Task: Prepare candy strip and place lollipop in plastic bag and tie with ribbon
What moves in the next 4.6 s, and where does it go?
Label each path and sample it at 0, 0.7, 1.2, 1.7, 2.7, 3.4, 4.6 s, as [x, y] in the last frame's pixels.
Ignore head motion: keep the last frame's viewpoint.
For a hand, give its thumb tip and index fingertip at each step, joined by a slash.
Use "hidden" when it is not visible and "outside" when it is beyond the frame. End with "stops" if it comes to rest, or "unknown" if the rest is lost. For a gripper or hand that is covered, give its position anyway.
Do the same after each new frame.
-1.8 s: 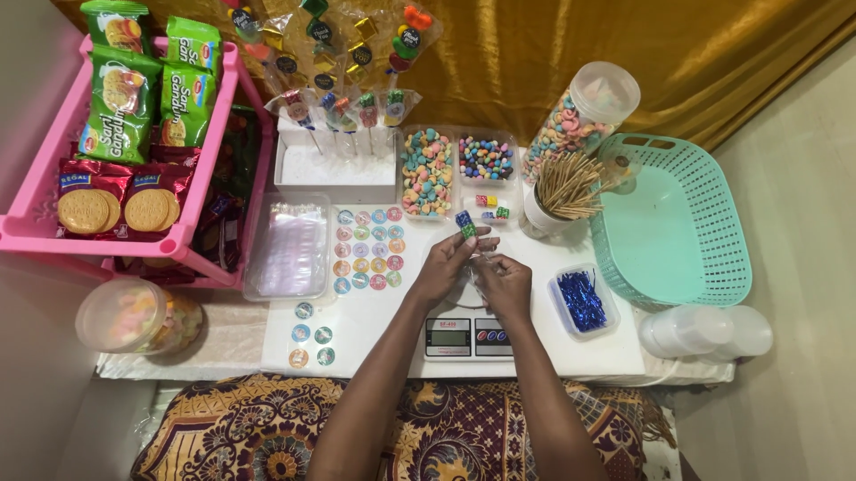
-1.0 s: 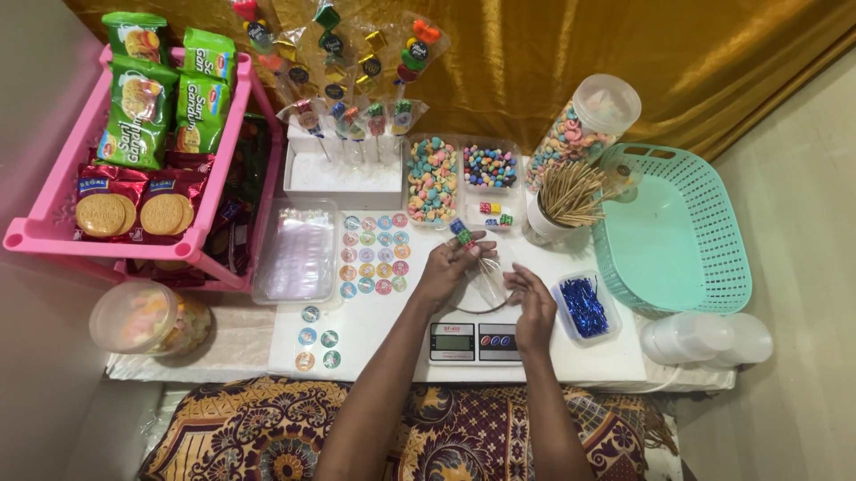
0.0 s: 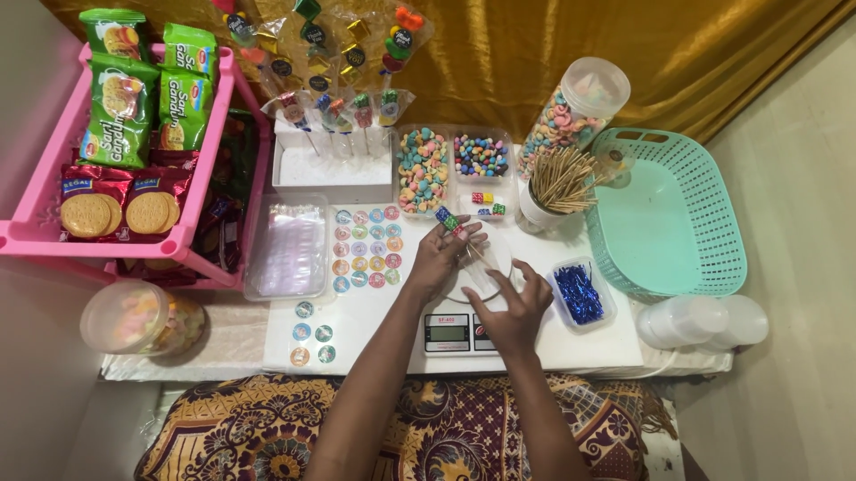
left hand: [468, 233]/[470, 216] [474, 237]/[476, 221] [474, 236]/[478, 221] [476, 240]/[480, 226] [485, 250]/[482, 250] [481, 234]/[482, 243] [485, 240]/[481, 246]
right hand: [467, 288]/[490, 276] [483, 250]/[489, 239] [459, 261]/[473, 248] [478, 255]/[480, 254] [486, 258]/[484, 254] [479, 284]/[485, 272] [572, 302]/[574, 295]

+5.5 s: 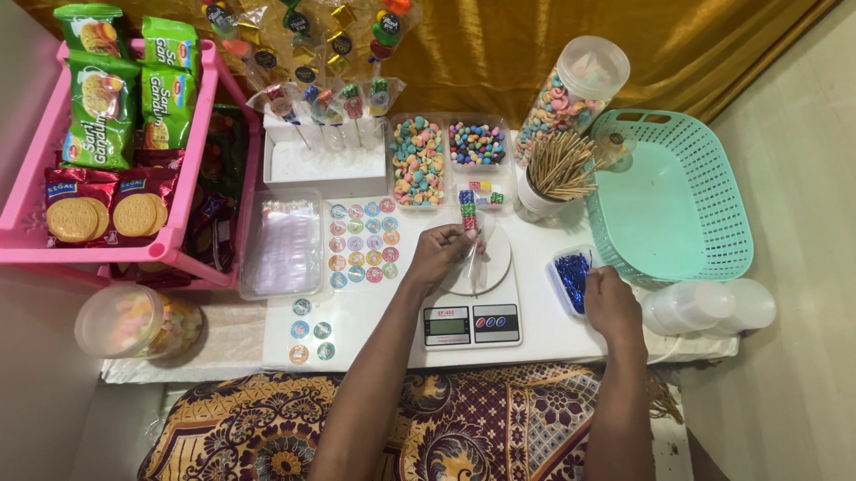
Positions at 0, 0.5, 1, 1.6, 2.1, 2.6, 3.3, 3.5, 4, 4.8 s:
blue twist tie ribbon: [591, 262] [597, 272] [592, 272] [601, 277] [487, 240] stops
right hand: [595, 273]/[591, 283] [595, 269]/[592, 271] [591, 278]/[595, 277] [618, 277]/[599, 283] [496, 245]/[496, 226] [503, 240]/[501, 227] [490, 238]/[499, 231] [490, 240]/[498, 233] [498, 243]/[502, 233] [491, 241]/[486, 239]

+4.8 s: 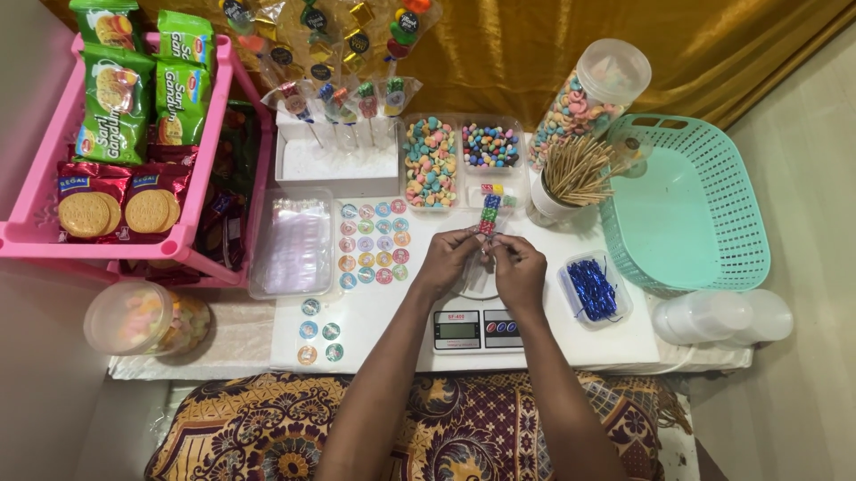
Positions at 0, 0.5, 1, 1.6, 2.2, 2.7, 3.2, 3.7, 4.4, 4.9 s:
left hand: [489, 237]/[493, 246] [487, 238]/[492, 238] [486, 239]/[492, 235] [490, 243]/[478, 231] [492, 247]/[479, 235] [493, 238]/[488, 238] [492, 235]/[495, 237] [489, 240]/[487, 239] [494, 238]/[493, 233] [491, 234]/[487, 226]

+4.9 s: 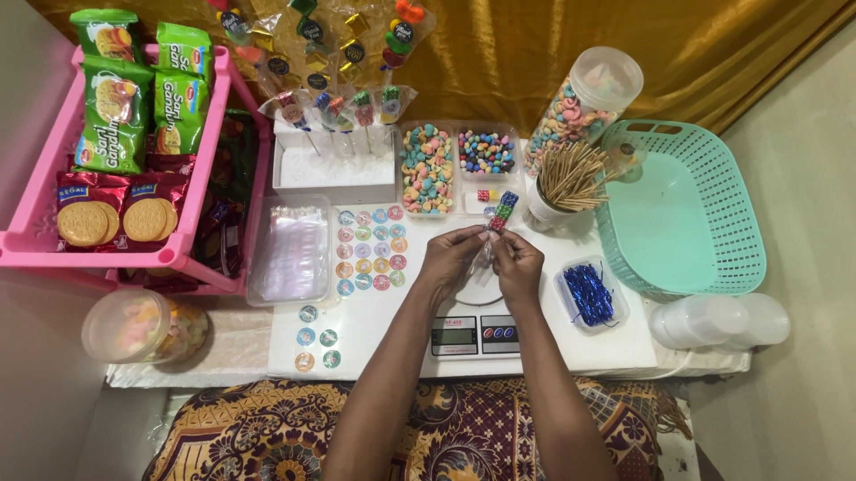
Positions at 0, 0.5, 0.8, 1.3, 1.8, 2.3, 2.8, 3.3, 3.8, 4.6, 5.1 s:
dice candy skewer in clear plastic bag: [496, 227] [490, 226] [493, 227] [491, 228] [486, 230] [487, 229] [487, 229] [489, 226] [484, 225] [483, 229] [476, 229]
left hand: [490, 236]/[485, 228] [491, 242]/[489, 234] [484, 242]/[488, 235] [484, 245]/[491, 239] [473, 242]/[483, 246] [477, 236]/[477, 240] [478, 237]/[475, 241] [478, 237]/[472, 236] [481, 234]/[480, 230] [482, 237]/[477, 233] [474, 237]/[472, 236]

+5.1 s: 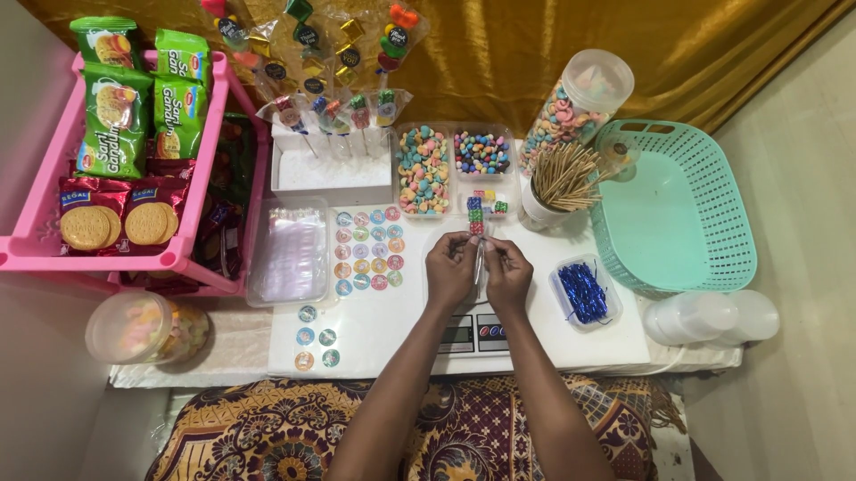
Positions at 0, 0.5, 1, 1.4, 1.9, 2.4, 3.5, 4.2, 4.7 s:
dice candy skewer in clear plastic bag: [476, 231] [484, 233] [485, 233] [489, 235] [491, 234] [491, 234] [481, 235] [452, 223] [459, 228]
blue twist tie ribbon: [477, 239] [482, 238] [485, 238] [489, 243] [491, 241] [491, 242] [484, 240] [456, 227] [463, 232]
left hand: [474, 239]/[472, 238] [479, 241]/[480, 239] [483, 243]/[480, 237] [492, 247]/[486, 243] [486, 246]/[488, 247] [490, 248]/[489, 244] [488, 242]/[486, 242] [457, 221]/[460, 231] [464, 229]/[464, 237]
right hand: [489, 242]/[483, 241] [484, 240]/[487, 238] [488, 241]/[488, 239] [496, 242]/[491, 240] [498, 242]/[495, 240] [498, 242]/[495, 241] [494, 245]/[489, 241] [487, 267]/[484, 240] [469, 256]/[476, 247]

